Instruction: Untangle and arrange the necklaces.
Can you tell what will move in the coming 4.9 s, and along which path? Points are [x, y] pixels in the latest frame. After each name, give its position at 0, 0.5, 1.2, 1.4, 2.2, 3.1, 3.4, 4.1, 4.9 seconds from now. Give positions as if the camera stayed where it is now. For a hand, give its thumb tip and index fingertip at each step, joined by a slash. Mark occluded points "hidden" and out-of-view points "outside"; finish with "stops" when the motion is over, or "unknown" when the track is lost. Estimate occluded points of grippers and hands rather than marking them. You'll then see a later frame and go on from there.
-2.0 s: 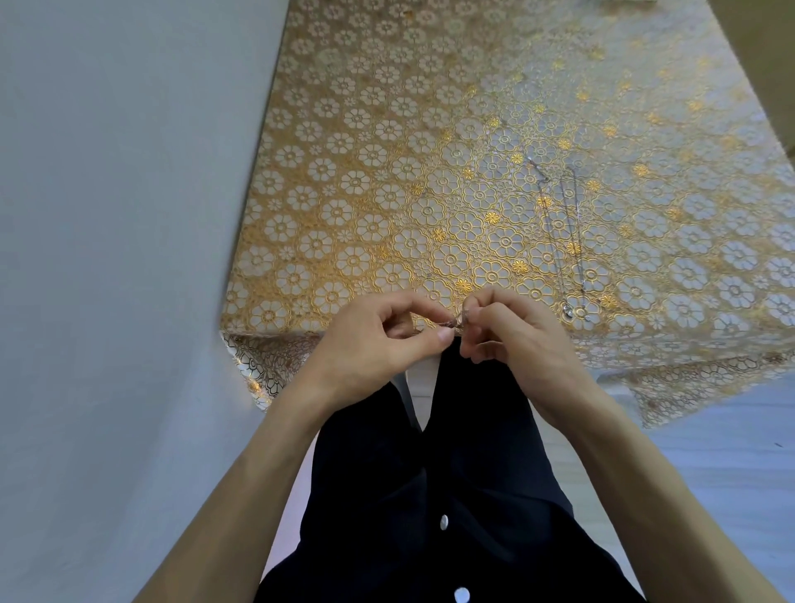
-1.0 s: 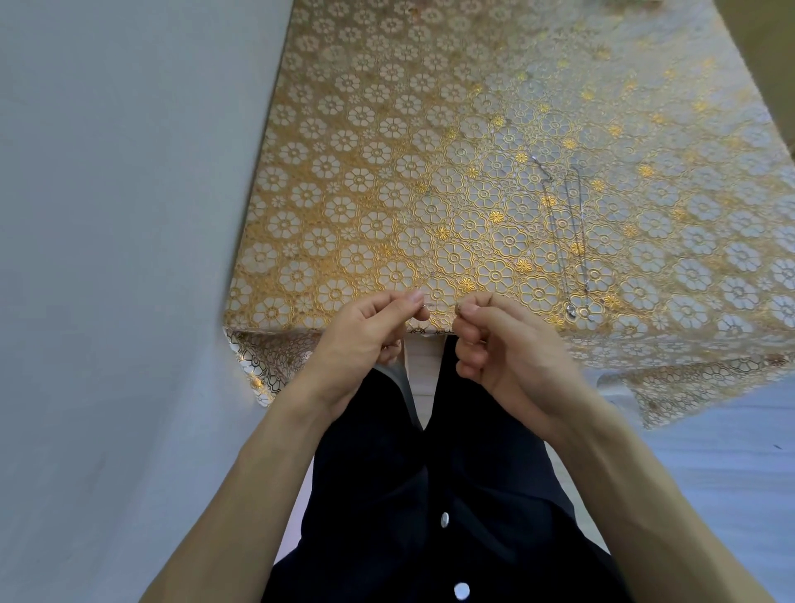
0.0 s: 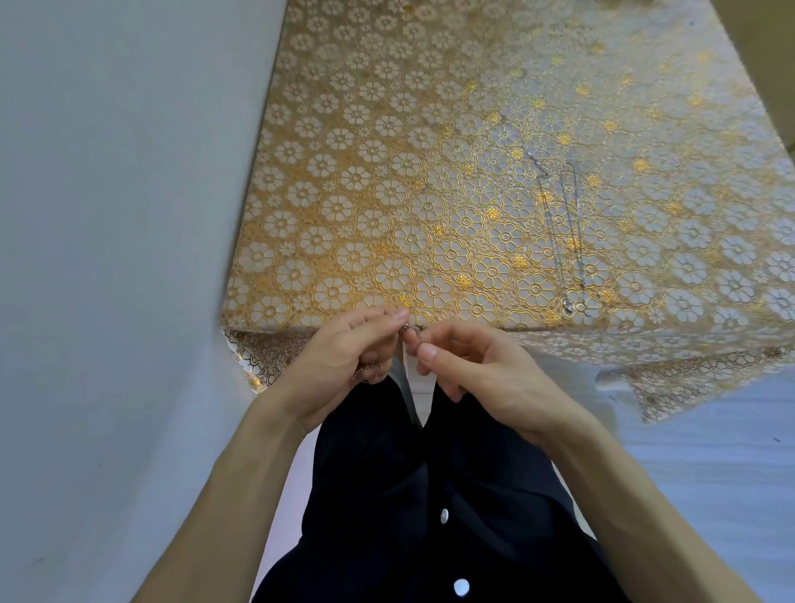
thin silver necklace with small beads and pendant: [412, 331] [422, 336] [431, 336] [432, 337] [428, 331] [430, 317] stops
left hand: [406, 311]/[412, 343] [401, 318]/[408, 345] [408, 329]/[418, 347] [408, 336]/[422, 349] [412, 311]/[416, 321] [418, 314]/[428, 319] [426, 313]/[434, 322] [419, 307]/[428, 307] [427, 307]/[433, 308]
right hand: [421, 349]/[412, 348] [448, 340]/[439, 348] [463, 321]/[455, 324] [462, 330]/[453, 333] [455, 322]/[451, 327] [436, 325]/[433, 330] [446, 323]/[446, 332] [442, 309]/[438, 311] [440, 317]/[441, 322]

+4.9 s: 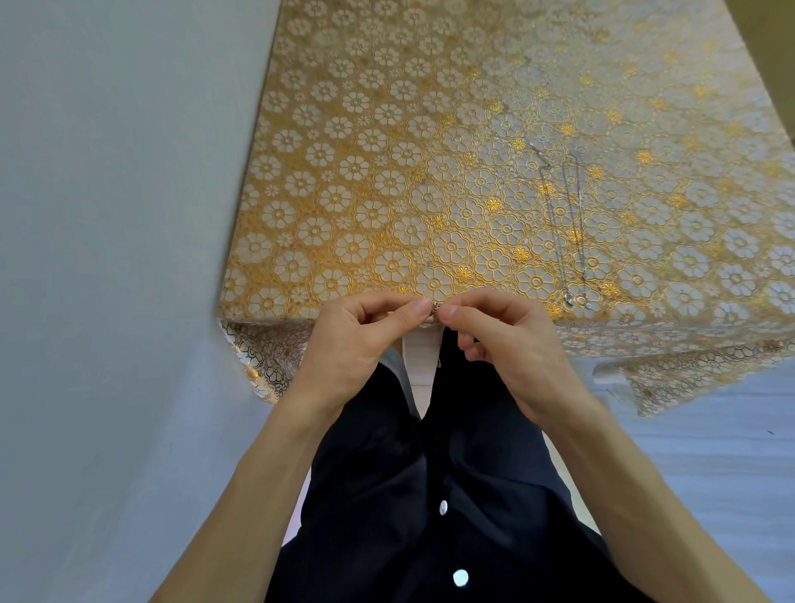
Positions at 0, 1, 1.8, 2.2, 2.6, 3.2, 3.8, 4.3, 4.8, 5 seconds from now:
thin silver necklace with small beads and pendant: [435, 311] [442, 316] [448, 343] [429, 325] [432, 333] [442, 338] [432, 315] [420, 280] [419, 269] [422, 265]
left hand: [427, 299]/[433, 301] [429, 306]/[438, 311] [427, 323]/[442, 334] [398, 319]/[411, 316] [396, 319]/[408, 318] [418, 331]/[427, 339] [372, 285]/[371, 315] [360, 256]/[394, 246] [389, 289]/[405, 236] [394, 282]/[403, 233]
right hand: [440, 310]/[441, 315] [475, 303]/[470, 320] [455, 308]/[456, 320] [483, 312]/[478, 305] [485, 302]/[480, 294] [472, 301]/[470, 285] [495, 285]/[486, 276] [485, 271]/[479, 265] [461, 255]/[454, 250] [464, 247]/[456, 240]

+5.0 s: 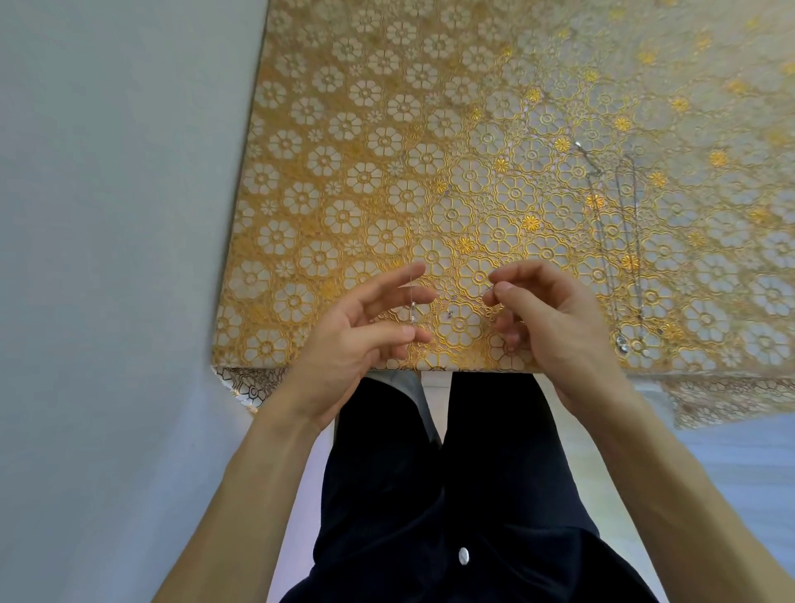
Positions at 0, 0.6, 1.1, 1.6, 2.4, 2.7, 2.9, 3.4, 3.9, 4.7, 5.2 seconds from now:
thin silver necklace with small beads and pendant: [447, 310] [452, 300] [452, 305] [454, 320] [458, 326] [445, 329] [441, 328] [438, 328] [438, 325] [455, 320] [452, 317]
left hand: [414, 335]/[425, 271] [404, 329]/[406, 261] [381, 300]/[382, 261] [360, 297]/[365, 272] [403, 334]/[395, 313] [385, 339]/[386, 333] [384, 337]/[388, 328] [408, 317]/[418, 308] [408, 315]/[420, 307] [451, 317]/[454, 315] [445, 318]/[445, 322]
right hand: [498, 285]/[489, 279] [506, 283]/[499, 275] [521, 282]/[515, 273] [520, 293]/[514, 284] [482, 318]/[481, 305] [470, 334]/[465, 325] [459, 331]/[456, 321] [452, 324]/[456, 323] [451, 322]/[459, 322] [462, 305]/[456, 315] [464, 302]/[460, 316]

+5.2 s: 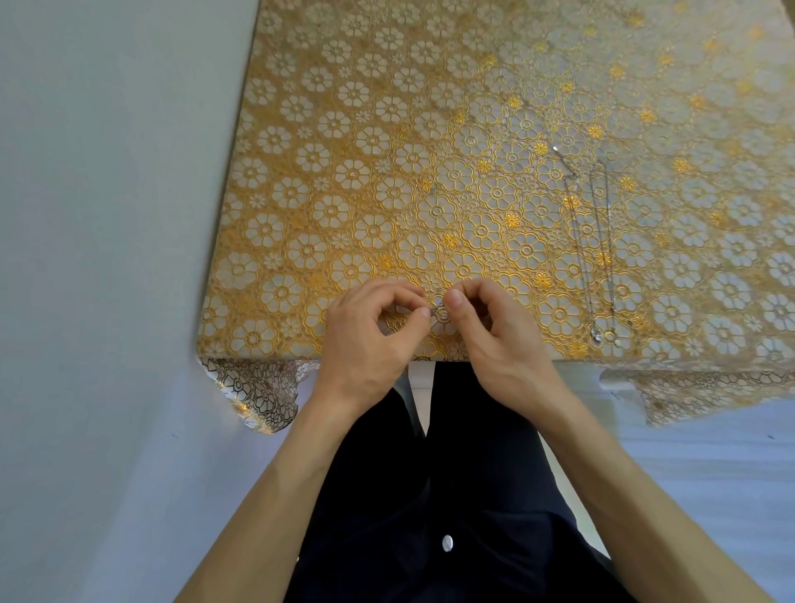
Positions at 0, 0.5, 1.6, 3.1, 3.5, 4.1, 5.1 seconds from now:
right hand: [449, 292]/[445, 307] [454, 288]/[450, 307] [455, 288]/[451, 308] [464, 297]/[458, 305] [448, 317]/[446, 315] [445, 313]/[449, 323] [435, 319]/[433, 308]

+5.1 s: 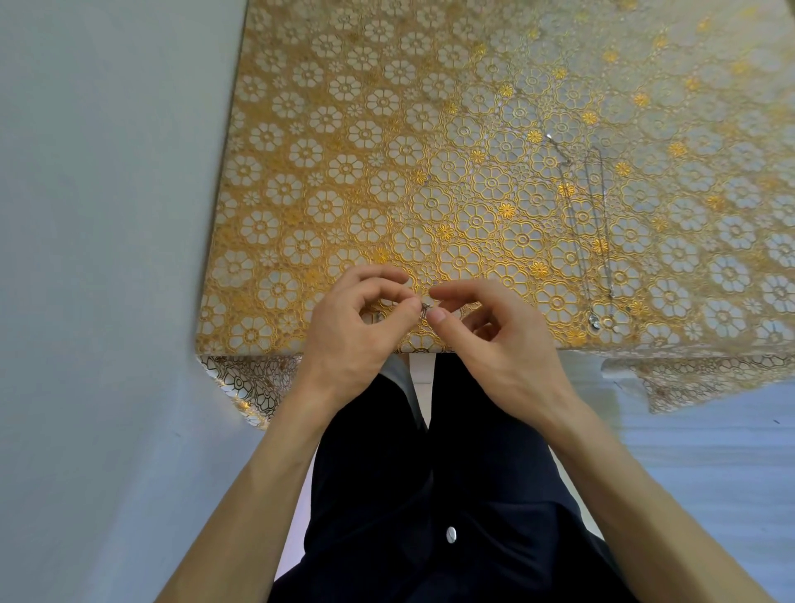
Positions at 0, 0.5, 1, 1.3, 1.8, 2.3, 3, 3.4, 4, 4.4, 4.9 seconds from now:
thin silver necklace with small beads and pendant: [425, 307] [426, 318] [432, 319] [445, 309] [456, 306] [451, 307] [438, 298] [440, 297] [451, 304] [436, 284] [417, 260]
left hand: [421, 296]/[424, 302] [420, 310]/[423, 317] [411, 314]/[416, 325] [418, 306]/[422, 302] [450, 305]/[451, 309] [440, 317]/[440, 332] [405, 300]/[411, 316] [410, 302]/[413, 317] [444, 316]/[461, 326] [414, 288]/[428, 303] [390, 258]/[411, 268]
right hand: [431, 310]/[429, 299] [435, 315]/[434, 323] [444, 306]/[443, 315] [460, 297]/[457, 309] [463, 296]/[461, 304] [459, 295]/[458, 302] [485, 275]/[486, 279] [504, 267]/[491, 255] [489, 282]/[479, 256] [499, 276]/[494, 255] [479, 274]/[471, 264]

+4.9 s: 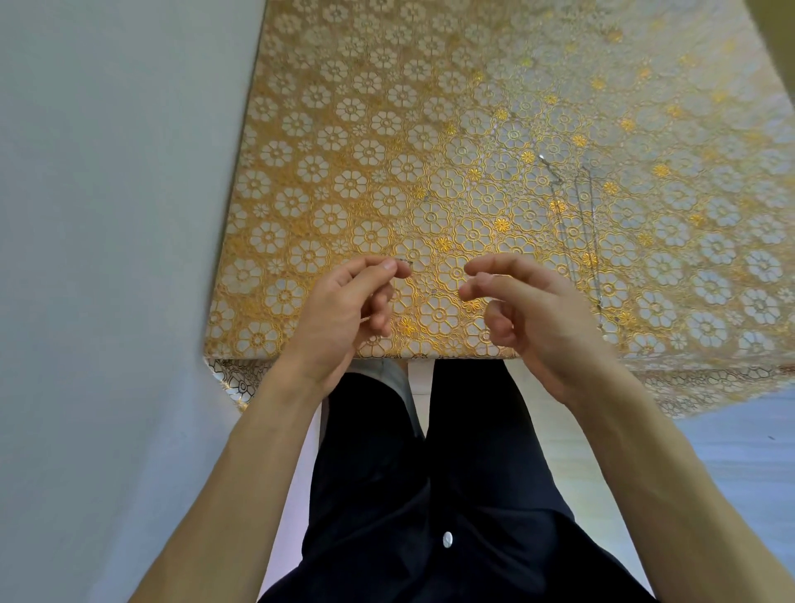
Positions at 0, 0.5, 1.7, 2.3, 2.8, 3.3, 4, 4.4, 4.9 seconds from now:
thin silver necklace with small beads and pendant: [417, 269] [406, 267] [426, 281] [420, 291] [419, 287] [422, 286] [427, 288] [436, 288] [445, 277]
left hand: [392, 267]/[412, 276] [378, 255]/[401, 272] [418, 233]/[431, 244] [411, 246]/[424, 243] [432, 224]/[447, 228] [420, 256]/[436, 259] [424, 251]/[436, 262] [434, 247]/[440, 261] [376, 239]/[374, 264]
right hand: [475, 282]/[467, 272] [468, 268]/[459, 289] [485, 207]/[473, 216] [455, 267]/[452, 271] [438, 267]/[431, 240] [450, 257]/[435, 266] [453, 251]/[445, 271] [468, 236]/[467, 254] [531, 226]/[514, 248]

